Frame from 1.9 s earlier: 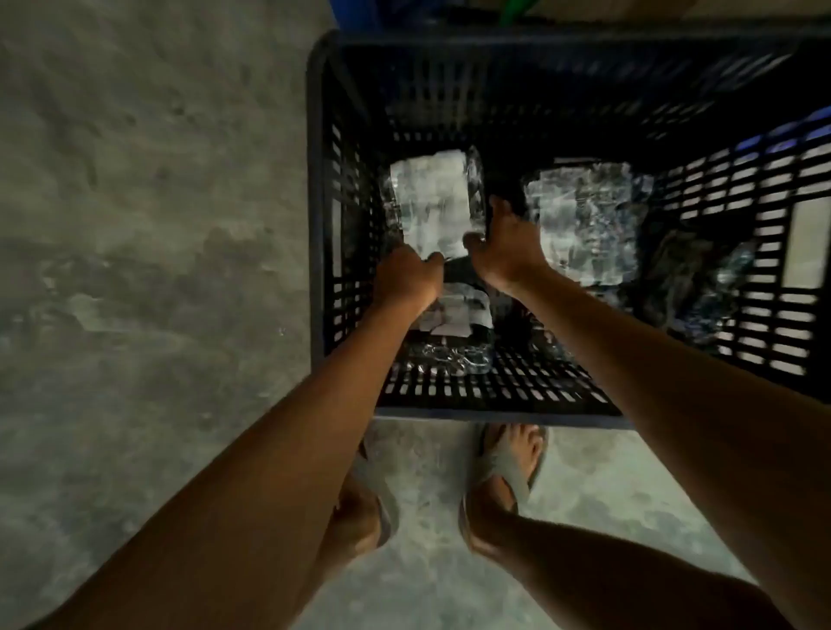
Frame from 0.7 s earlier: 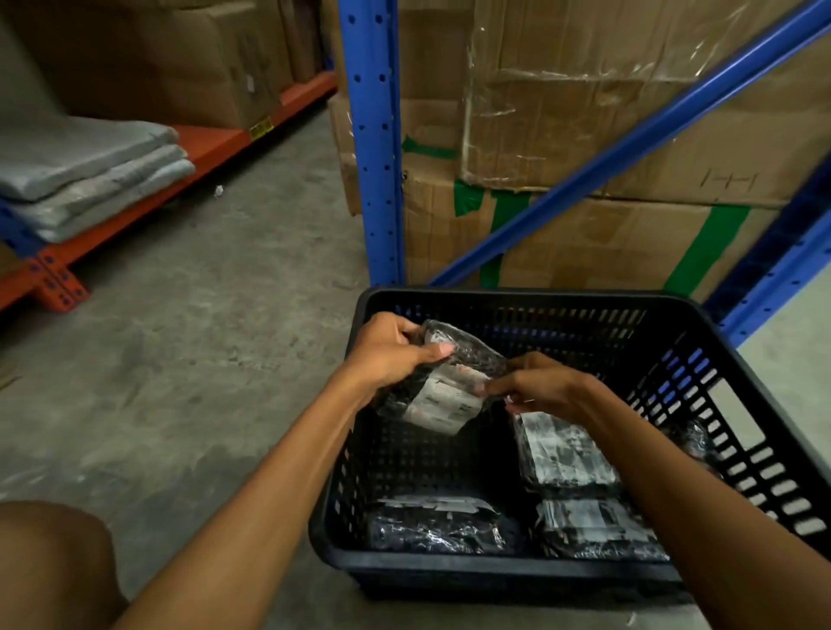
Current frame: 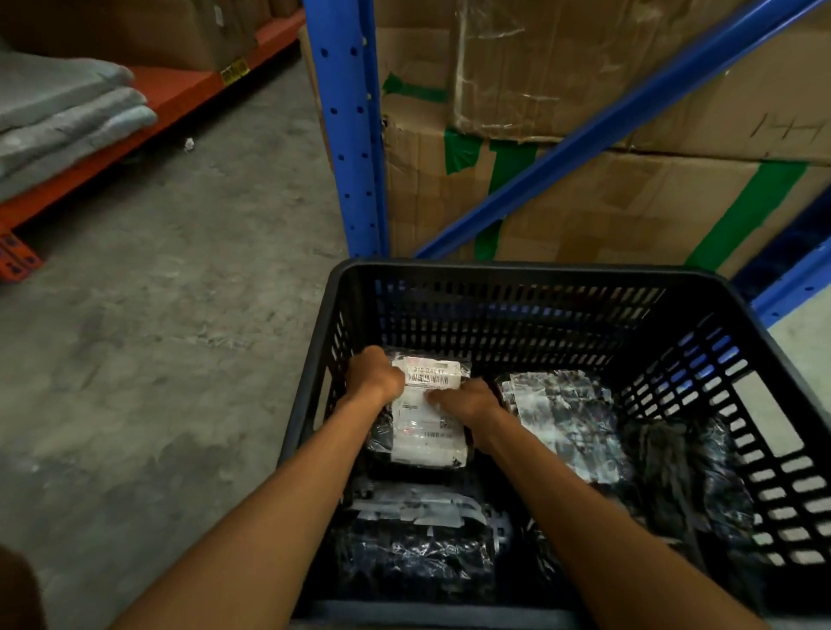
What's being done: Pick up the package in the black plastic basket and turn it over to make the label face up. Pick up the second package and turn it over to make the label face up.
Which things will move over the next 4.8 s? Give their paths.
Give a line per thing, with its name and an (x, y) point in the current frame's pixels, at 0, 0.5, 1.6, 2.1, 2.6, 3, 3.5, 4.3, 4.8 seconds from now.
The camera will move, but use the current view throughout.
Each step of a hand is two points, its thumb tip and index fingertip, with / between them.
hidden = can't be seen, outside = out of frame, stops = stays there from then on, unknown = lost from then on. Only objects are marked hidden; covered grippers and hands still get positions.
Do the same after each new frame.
black plastic-wrapped package with faint white label: (418, 539) (418, 539) (487, 466) (452, 394) (427, 403) (432, 422) (436, 420) (436, 420) hidden
black plastic-wrapped package with barcode label: (565, 423) (565, 423) (565, 423) (565, 423) (565, 423) (565, 423) (554, 423) (554, 371) (443, 388)
left hand: (393, 374)/(389, 371) (407, 376)/(405, 369) (419, 416)/(423, 419) (411, 364)/(414, 353) (408, 383)/(374, 352) (467, 371)/(461, 319) (516, 462)/(524, 394) (526, 291)/(537, 329) (407, 352)/(404, 374)
right hand: (423, 394)/(447, 394) (449, 414)/(454, 356) (532, 409)/(509, 401) (476, 360)/(468, 374) (439, 408)/(441, 385) (518, 363)/(506, 350) (604, 488)/(582, 405) (623, 311)/(597, 315) (457, 381)/(461, 359)

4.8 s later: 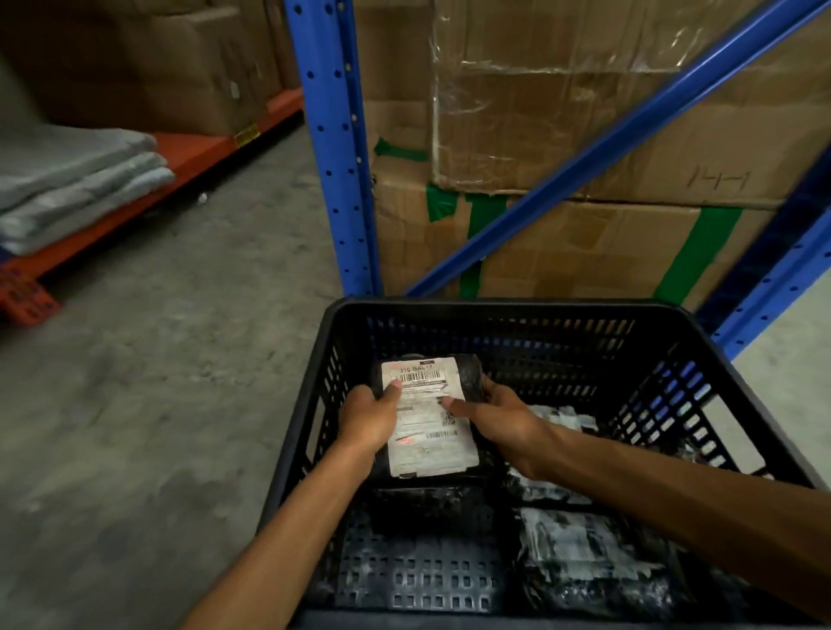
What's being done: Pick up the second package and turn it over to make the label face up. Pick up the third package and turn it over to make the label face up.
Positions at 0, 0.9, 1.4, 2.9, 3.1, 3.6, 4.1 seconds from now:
black plastic-wrapped package with barcode label: (556, 448) (563, 458) (553, 445) (587, 420) (577, 402) (546, 435) (544, 438)
left hand: (394, 382)/(393, 404) (544, 459)/(542, 418) (538, 459)/(508, 452) (522, 341)/(476, 402) (519, 315)/(489, 367) (521, 450)/(516, 436) (526, 475)/(495, 409)
right hand: (441, 409)/(446, 389) (595, 482)/(568, 428) (555, 428)/(581, 408) (634, 349)/(599, 397) (594, 386)/(577, 398) (558, 439)/(586, 407) (564, 448)/(571, 410)

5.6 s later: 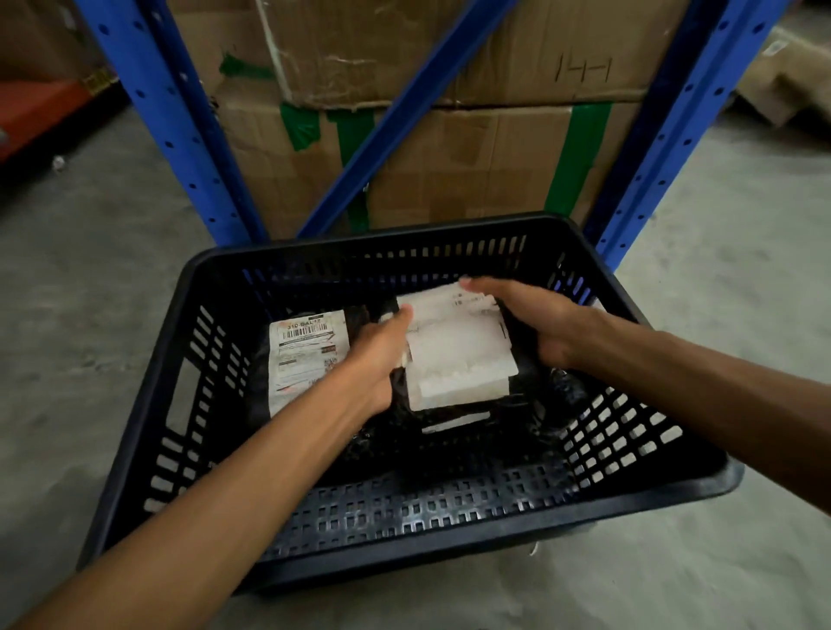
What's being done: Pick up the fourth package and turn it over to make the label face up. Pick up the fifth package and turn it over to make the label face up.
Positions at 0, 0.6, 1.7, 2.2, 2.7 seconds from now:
black plastic-wrapped package with creased white label: (457, 348) (436, 362) stops
crinkled black plastic-wrapped package: (561, 396) (561, 396) (534, 366) (548, 376) (527, 336)
left hand: (415, 306)/(411, 327) (419, 345)/(388, 340) (564, 443)/(536, 427) (530, 392)/(519, 411) (496, 396)/(476, 347)
right hand: (457, 293)/(455, 310) (442, 337)/(476, 324) (557, 390)/(518, 387) (586, 360)/(527, 361) (563, 262)/(531, 246)

